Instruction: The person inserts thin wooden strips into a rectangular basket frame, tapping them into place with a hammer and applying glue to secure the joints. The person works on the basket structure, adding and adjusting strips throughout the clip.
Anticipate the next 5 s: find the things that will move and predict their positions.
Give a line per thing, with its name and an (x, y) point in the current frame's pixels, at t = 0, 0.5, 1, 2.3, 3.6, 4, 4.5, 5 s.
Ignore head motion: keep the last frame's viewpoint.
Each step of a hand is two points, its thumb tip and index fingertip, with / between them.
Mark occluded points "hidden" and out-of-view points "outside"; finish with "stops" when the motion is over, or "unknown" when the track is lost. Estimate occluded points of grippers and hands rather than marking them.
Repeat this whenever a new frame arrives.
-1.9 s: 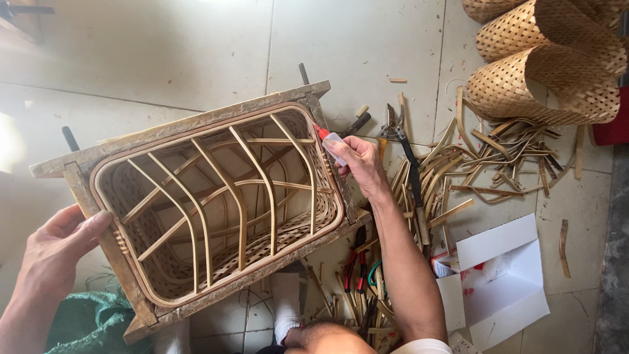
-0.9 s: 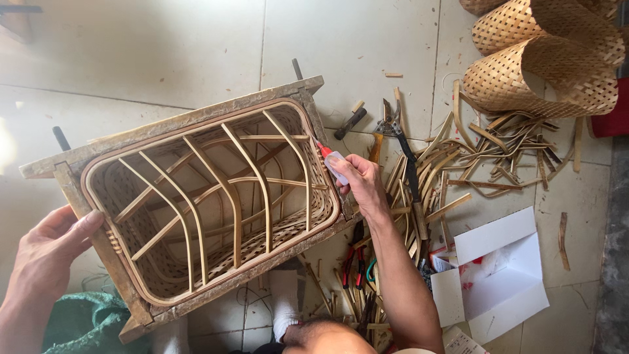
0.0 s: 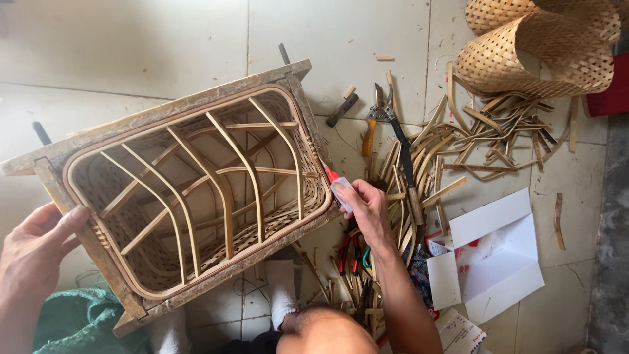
small glue bottle with red nozzle: (340, 190) (341, 196) (348, 213) (338, 231) (281, 255) (274, 258) (247, 262) (217, 276)
rectangular woven basket in wooden frame: (199, 191) (195, 186) (191, 185) (198, 159) (207, 162) (201, 165) (200, 168) (198, 170)
left hand: (83, 212)/(77, 202) (80, 208)/(76, 198) (76, 212)/(74, 200) (96, 250)/(79, 218) (106, 266)/(90, 232) (105, 269)/(89, 232) (104, 271)/(89, 233) (78, 261)/(93, 236)
right hand: (341, 186)/(340, 196) (340, 192)/(342, 204) (347, 210)/(350, 222) (348, 240)/(343, 218) (291, 267)/(283, 243) (285, 267)/(275, 246) (259, 273)/(249, 252) (223, 284)/(219, 264)

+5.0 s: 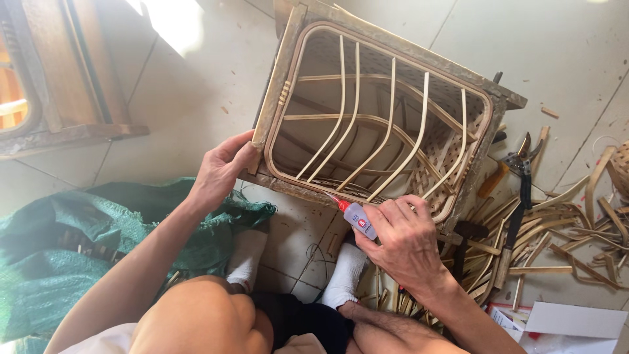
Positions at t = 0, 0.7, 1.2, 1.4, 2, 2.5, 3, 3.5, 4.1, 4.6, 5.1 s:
small glue bottle with red nozzle: (357, 218) (324, 209) (312, 206) (311, 206) (298, 127) (285, 119) (299, 88) (303, 68) (313, 44) (318, 50) (309, 53)
left hand: (252, 146)/(259, 133) (243, 142)/(254, 133) (243, 142)/(253, 133) (243, 141)/(254, 133) (239, 139)/(252, 134) stops
right hand: (356, 228)/(366, 209) (321, 219)/(333, 200) (310, 216)/(323, 196) (308, 214)/(322, 197) (316, 123)/(295, 110) (302, 116)/(283, 107) (311, 77)/(296, 70) (319, 51)/(305, 49) (323, 32)/(310, 25) (326, 38)/(314, 31) (321, 43)/(305, 35)

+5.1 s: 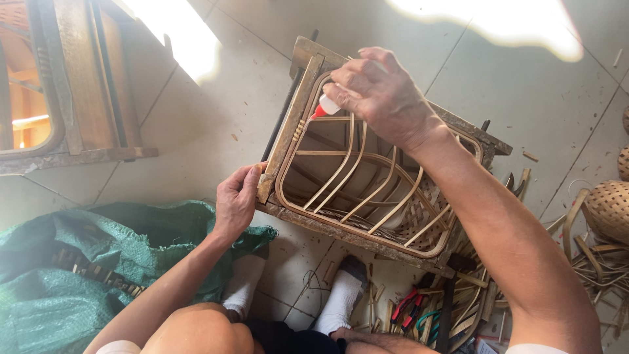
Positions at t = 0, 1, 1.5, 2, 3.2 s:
small glue bottle with red nozzle: (329, 103) (348, 59) (397, 89) (392, 96) (454, 127)
right hand: (341, 95)/(328, 89) (357, 50)/(354, 48) (390, 99)/(402, 75) (391, 105)/(400, 92) (450, 137)/(462, 121)

